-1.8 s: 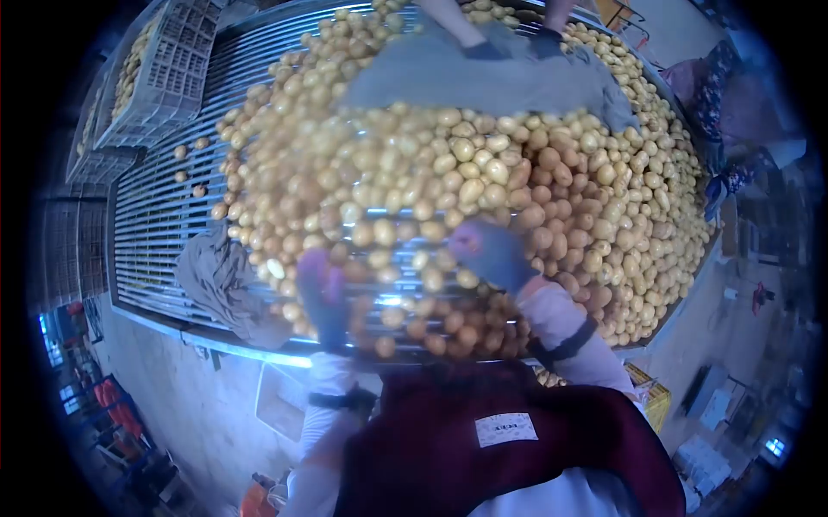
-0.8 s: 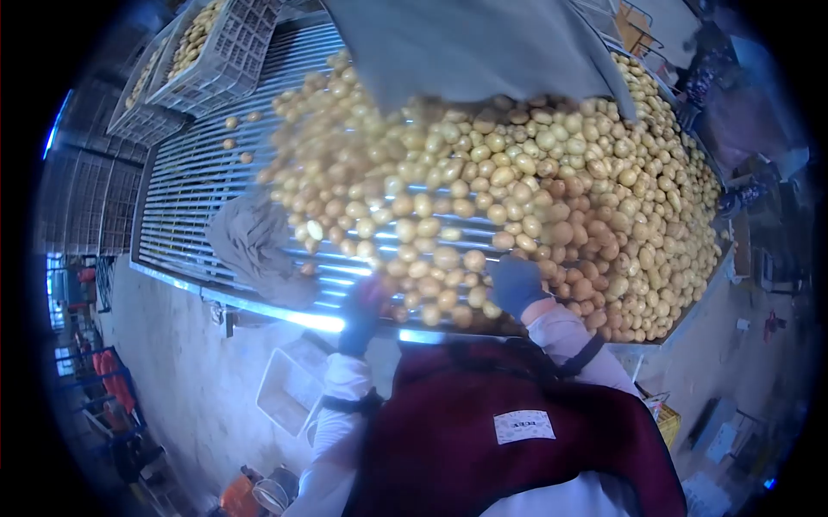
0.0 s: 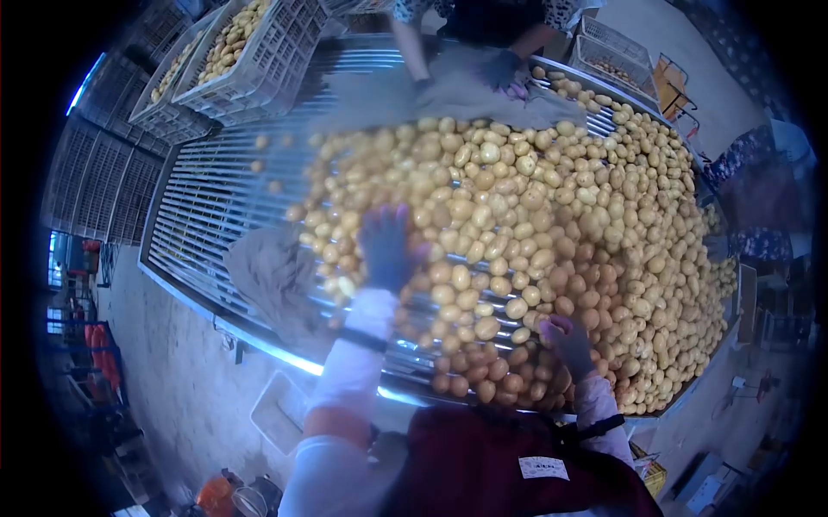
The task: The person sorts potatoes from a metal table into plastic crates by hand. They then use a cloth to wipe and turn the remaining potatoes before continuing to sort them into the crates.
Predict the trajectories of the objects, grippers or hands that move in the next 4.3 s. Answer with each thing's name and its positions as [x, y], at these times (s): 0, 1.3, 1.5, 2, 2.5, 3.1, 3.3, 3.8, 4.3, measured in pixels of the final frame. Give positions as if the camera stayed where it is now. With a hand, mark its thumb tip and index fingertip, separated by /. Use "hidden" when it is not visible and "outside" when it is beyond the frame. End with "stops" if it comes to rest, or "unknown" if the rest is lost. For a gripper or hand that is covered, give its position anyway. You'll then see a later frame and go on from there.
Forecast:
handful of potatoes: [552, 331] [619, 456] outside hidden hidden hidden hidden hidden hidden
handful of potatoes: hidden hidden hidden hidden hidden hidden hidden [566, 359] [571, 379]
left hand: [420, 241]/[404, 210] [580, 391]/[606, 349] [513, 323]/[516, 281] [443, 330]/[436, 302] [468, 283]/[463, 250] [518, 307]/[511, 285] [554, 340]/[557, 306] [370, 300]/[360, 290] [518, 340]/[516, 307]
right hand: [545, 330]/[544, 323] [631, 461]/[626, 450] outside/[594, 510] [595, 392]/[619, 376] [522, 249]/[525, 224] [534, 303]/[545, 271] [564, 329]/[559, 304] [588, 338]/[573, 327] [595, 363]/[571, 351]

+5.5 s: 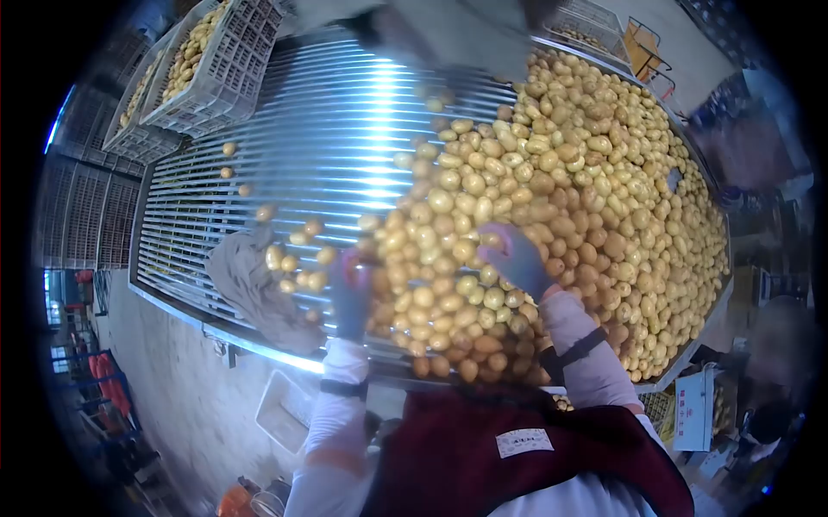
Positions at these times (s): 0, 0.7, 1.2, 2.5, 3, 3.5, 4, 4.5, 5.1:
handful of potatoes: [492, 242] [520, 302] [541, 351] hidden hidden hidden hidden hidden hidden
handful of potatoes: hidden hidden hidden hidden hidden hidden hidden [560, 316] [573, 346]
left hand: [368, 271]/[360, 250] [413, 267]/[403, 245] [528, 333]/[531, 297] [401, 289]/[388, 260] [478, 306]/[472, 270] [502, 281]/[498, 249] [424, 236]/[416, 212] [484, 293]/[492, 270] [554, 359]/[561, 326]
right hand: [483, 253]/[484, 233] [458, 354]/[453, 347] [564, 346]/[542, 322] [603, 366]/[631, 356] [590, 286]/[608, 265] [511, 222]/[509, 206] [486, 261]/[481, 250] [558, 315]/[549, 296] [564, 347]/[568, 325]

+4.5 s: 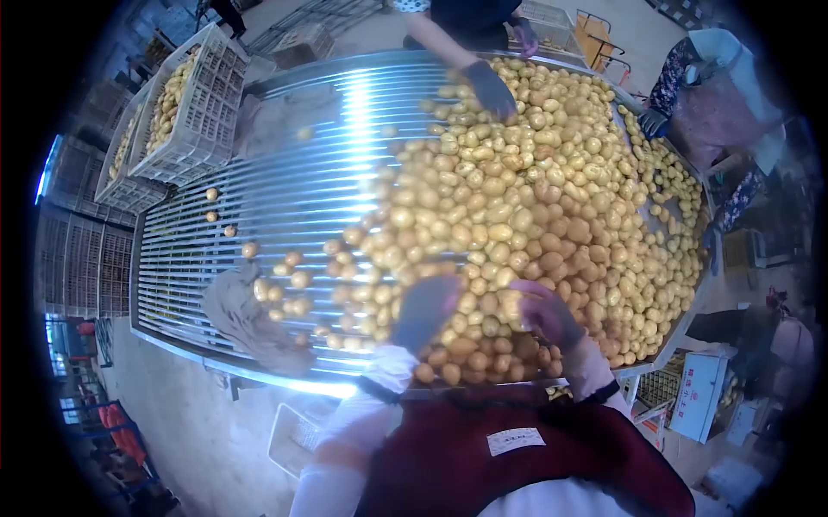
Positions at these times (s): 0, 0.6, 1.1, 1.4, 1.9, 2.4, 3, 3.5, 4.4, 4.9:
handful of potatoes: [528, 308] [539, 322] [552, 333] [534, 329] [545, 324] [525, 325] [532, 326] [549, 331] [553, 359] [519, 458]
left hand: [449, 296]/[454, 274] [524, 348]/[525, 315] [458, 356]/[462, 339] [484, 333]/[489, 314] [504, 312]/[498, 301] [481, 329]/[473, 295] [346, 253]/[334, 236] [381, 207]/[381, 191] [414, 243]/[406, 217] [552, 471]/[565, 454]
right hand: [524, 306]/[514, 291] [535, 336]/[537, 315] [545, 356]/[556, 329] [528, 344]/[531, 325] [565, 323]/[548, 311] [540, 311]/[514, 302] [542, 300]/[514, 294] [569, 303]/[546, 290] [607, 360]/[592, 358] [561, 496]/[558, 482]

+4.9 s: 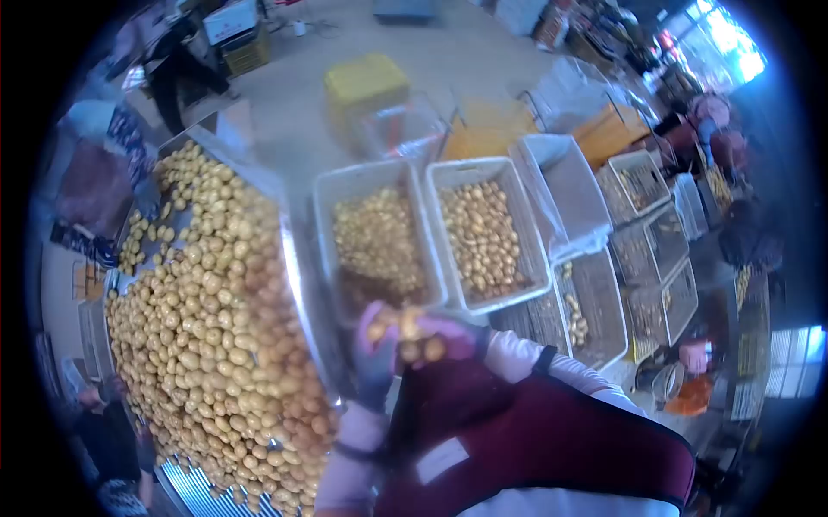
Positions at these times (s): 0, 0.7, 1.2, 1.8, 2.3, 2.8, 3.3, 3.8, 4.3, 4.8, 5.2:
handful of potatoes: [417, 337] [570, 297] [570, 297] [570, 297] [570, 297] [570, 297] hidden hidden hidden hidden hidden
yellow potato: hidden hidden hidden hidden [473, 201] [485, 281] hidden hidden hidden hidden hidden
left hand: [394, 333]/[377, 311] [295, 306]/[267, 292] [298, 309]/[273, 292] [300, 308]/[271, 295] [302, 304]/[272, 293] [308, 301]/[279, 288] [312, 289]/[283, 281] [312, 417]/[276, 416] [318, 427]/[282, 448] [304, 411]/[278, 436] [306, 398]/[279, 414]
right hand: [416, 321]/[401, 327] [576, 281]/[578, 279] [485, 232]/[491, 217] [470, 222]/[468, 214] [472, 208]/[473, 201] [487, 283]/[486, 281] [519, 262]/[529, 239] [300, 344]/[274, 305] [196, 318]/[171, 297] [175, 341]/[159, 332] [192, 299]/[185, 293]

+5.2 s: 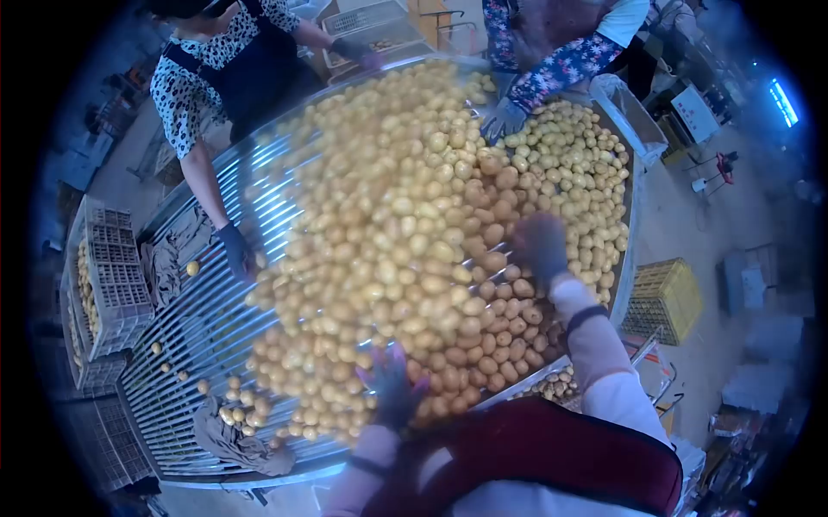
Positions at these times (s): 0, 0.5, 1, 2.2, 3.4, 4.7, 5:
left hand: [426, 379]/[400, 351] [425, 379]/[396, 349] [425, 380]/[392, 349] [393, 380]/[393, 349] [374, 357]/[386, 350] [379, 353]/[406, 348] [391, 357]/[403, 351]
right hand: [516, 245]/[519, 233] [473, 300]/[478, 290] [539, 208]/[538, 196] [448, 339]/[443, 311] [442, 305]/[443, 282] [415, 319]/[409, 293] [415, 245]/[413, 226]

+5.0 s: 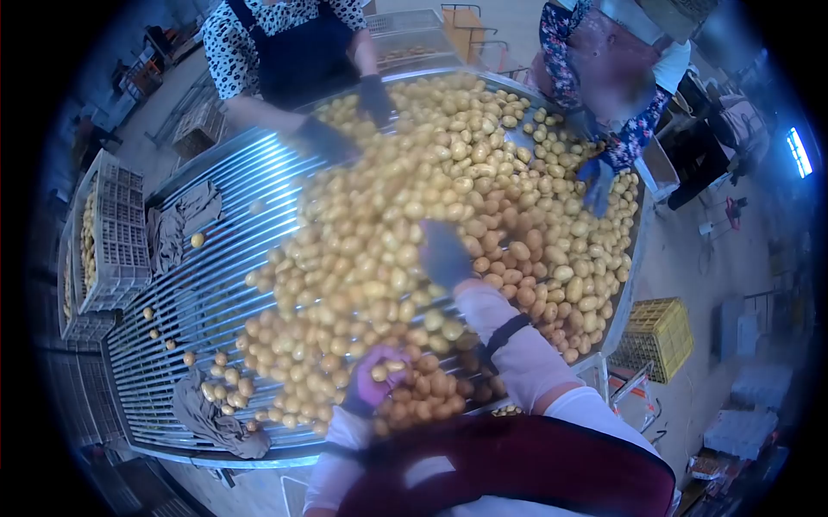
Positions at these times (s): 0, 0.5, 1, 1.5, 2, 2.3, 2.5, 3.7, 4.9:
handful of small potatoes: [387, 370] [400, 360] [373, 353] [382, 348] [383, 349] [381, 344] [382, 349] [443, 385] hidden
left hand: [384, 354]/[397, 351] [388, 339]/[410, 333] [357, 340]/[372, 331] [373, 336]/[385, 326] [368, 335]/[384, 326] [379, 341]/[386, 325] [381, 344]/[388, 328] [457, 389]/[437, 350] [261, 380]/[242, 376]
right hand: [422, 249]/[423, 230] [421, 324]/[423, 295] [477, 193]/[484, 178] [434, 244]/[437, 229] [440, 250]/[440, 250] [414, 252]/[415, 250] [421, 270]/[421, 266] [444, 353]/[414, 355] [417, 374]/[415, 342]

